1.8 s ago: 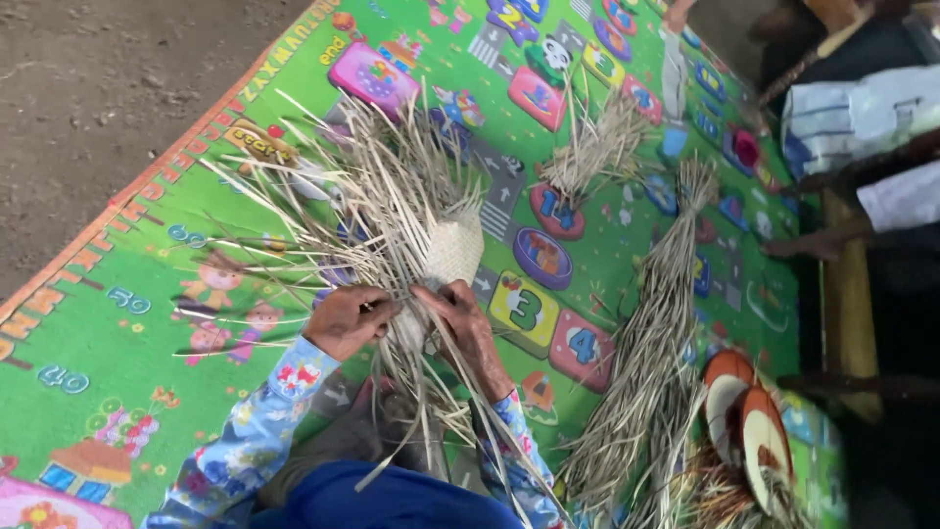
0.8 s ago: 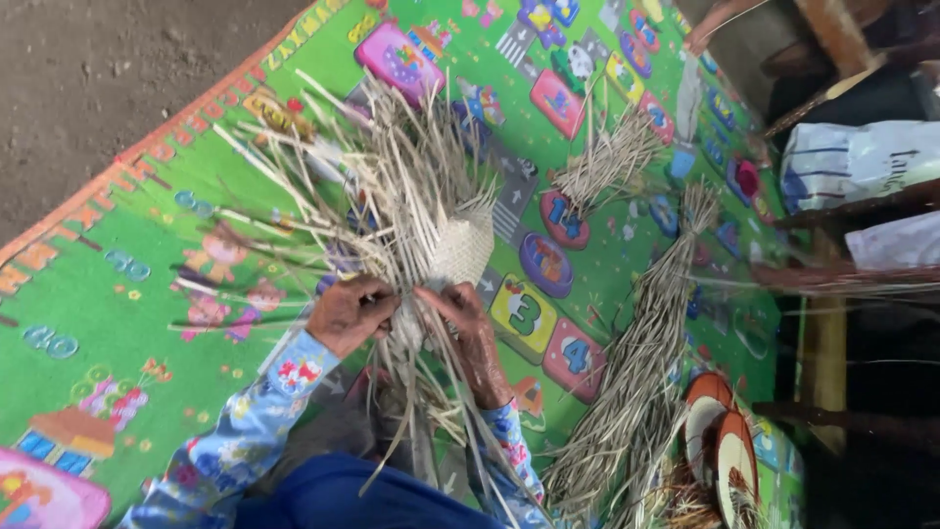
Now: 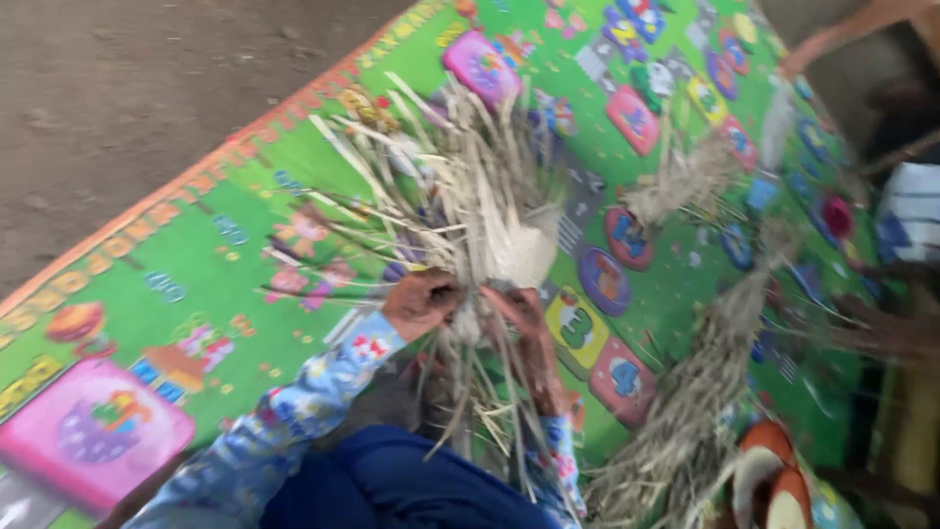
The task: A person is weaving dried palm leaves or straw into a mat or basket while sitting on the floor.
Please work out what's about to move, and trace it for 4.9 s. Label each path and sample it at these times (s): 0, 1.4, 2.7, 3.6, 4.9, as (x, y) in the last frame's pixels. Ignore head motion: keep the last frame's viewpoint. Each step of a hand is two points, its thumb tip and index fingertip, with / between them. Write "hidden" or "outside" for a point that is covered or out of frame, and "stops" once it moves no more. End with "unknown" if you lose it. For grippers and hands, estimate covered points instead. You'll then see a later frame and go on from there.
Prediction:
left hand: (452, 287)/(455, 294) (463, 301)/(463, 293) (463, 302)/(469, 298) (459, 307)/(470, 309) (463, 302)/(469, 310)
right hand: (492, 317)/(492, 288) (474, 322)/(463, 296) (472, 303)/(471, 300) (469, 298)/(469, 301) (481, 298)/(465, 286)

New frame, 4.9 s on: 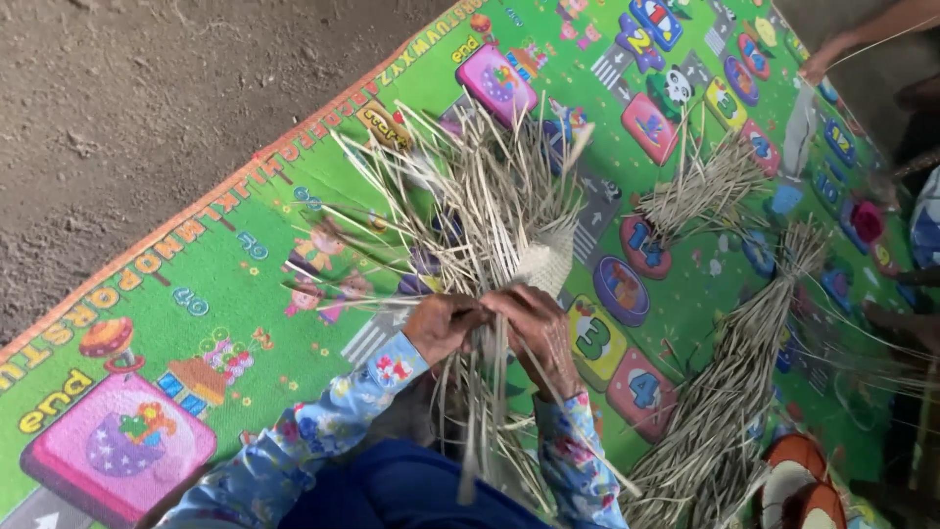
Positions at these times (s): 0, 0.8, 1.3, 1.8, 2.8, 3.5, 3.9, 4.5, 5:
left hand: (480, 312)/(486, 320) (472, 306)/(461, 316) (490, 311)/(472, 327) (460, 291)/(445, 314) (460, 308)/(453, 306) (502, 305)/(502, 299) (468, 234)/(462, 241) (486, 296)/(448, 323) (501, 292)/(491, 283)
right hand: (498, 308)/(481, 297) (503, 309)/(496, 313) (496, 308)/(493, 303) (503, 317)/(501, 316) (495, 294)/(495, 291) (450, 333)/(480, 295) (526, 328)/(500, 337) (526, 325)/(510, 330) (502, 303)/(501, 270)

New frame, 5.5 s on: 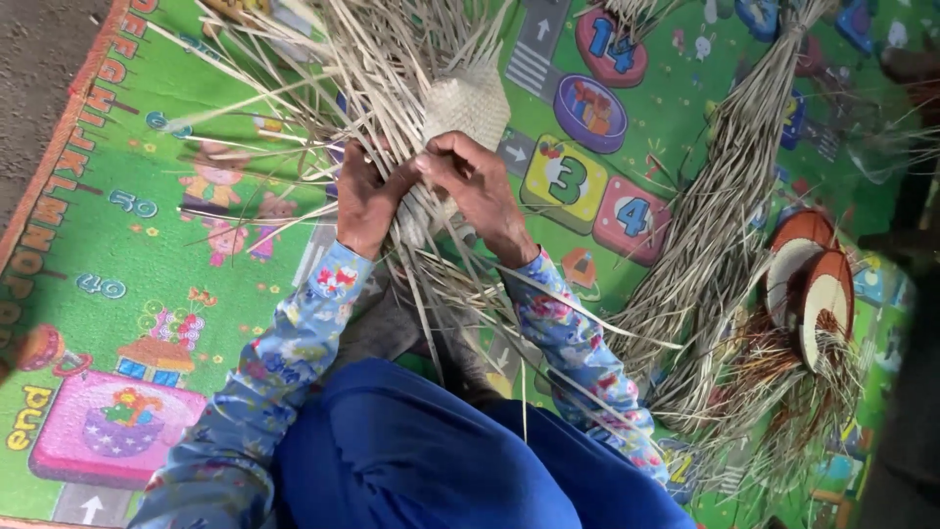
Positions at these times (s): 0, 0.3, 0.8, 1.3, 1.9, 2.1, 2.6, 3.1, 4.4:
left hand: (412, 148)/(387, 138) (377, 150)/(362, 138) (380, 242)/(374, 246) (389, 196)/(393, 208) (396, 200)/(407, 194) (400, 189)/(408, 187) (402, 189)/(419, 186) (400, 189)/(405, 207) (410, 184)/(415, 194)
right hand: (411, 160)/(417, 157) (366, 241)/(347, 216) (425, 157)/(419, 150) (465, 187)/(454, 149) (448, 195)/(409, 171) (423, 190)/(407, 162) (423, 177)/(426, 188) (422, 193)/(411, 191) (413, 174)/(414, 165)

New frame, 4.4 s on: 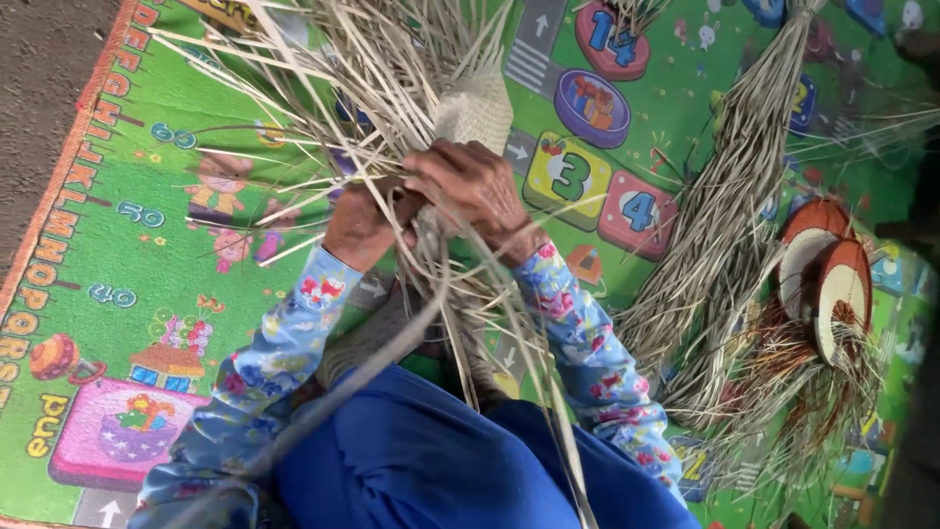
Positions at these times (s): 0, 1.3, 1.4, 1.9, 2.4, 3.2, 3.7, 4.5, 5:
left hand: (408, 187)/(413, 196) (396, 189)/(379, 217) (399, 187)/(383, 215) (427, 173)/(423, 179) (379, 161)/(390, 165) (371, 145)/(360, 174) (408, 191)/(403, 163) (421, 166)/(393, 150) (423, 167)/(396, 138)
right hand: (409, 177)/(410, 168) (436, 179)/(416, 184) (429, 166)/(416, 171) (421, 165)/(419, 151) (362, 236)/(384, 169) (424, 206)/(421, 210) (361, 262)/(360, 233) (429, 166)/(409, 139) (433, 165)/(414, 154)

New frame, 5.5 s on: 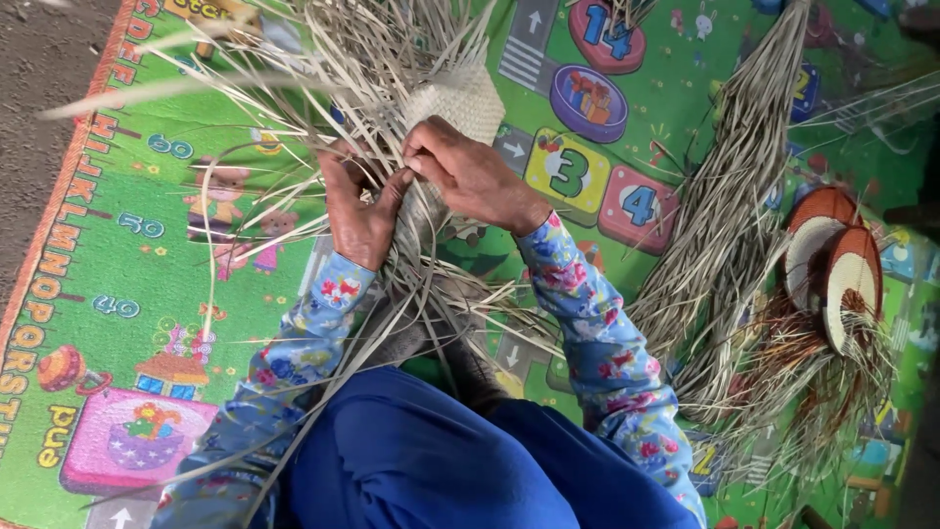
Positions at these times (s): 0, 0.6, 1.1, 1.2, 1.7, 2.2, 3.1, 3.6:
left hand: (413, 171)/(362, 142) (417, 165)/(354, 121) (347, 202)/(351, 189) (361, 191)/(357, 190) (376, 193)/(389, 191) (397, 192)/(395, 181) (398, 199)/(395, 189) (386, 202)/(395, 201)
right hand: (409, 164)/(411, 156) (306, 297)/(288, 285) (435, 158)/(415, 160) (440, 161)/(409, 161) (420, 206)/(397, 164) (410, 188)/(398, 168) (391, 182)/(406, 184) (406, 192)/(391, 201)

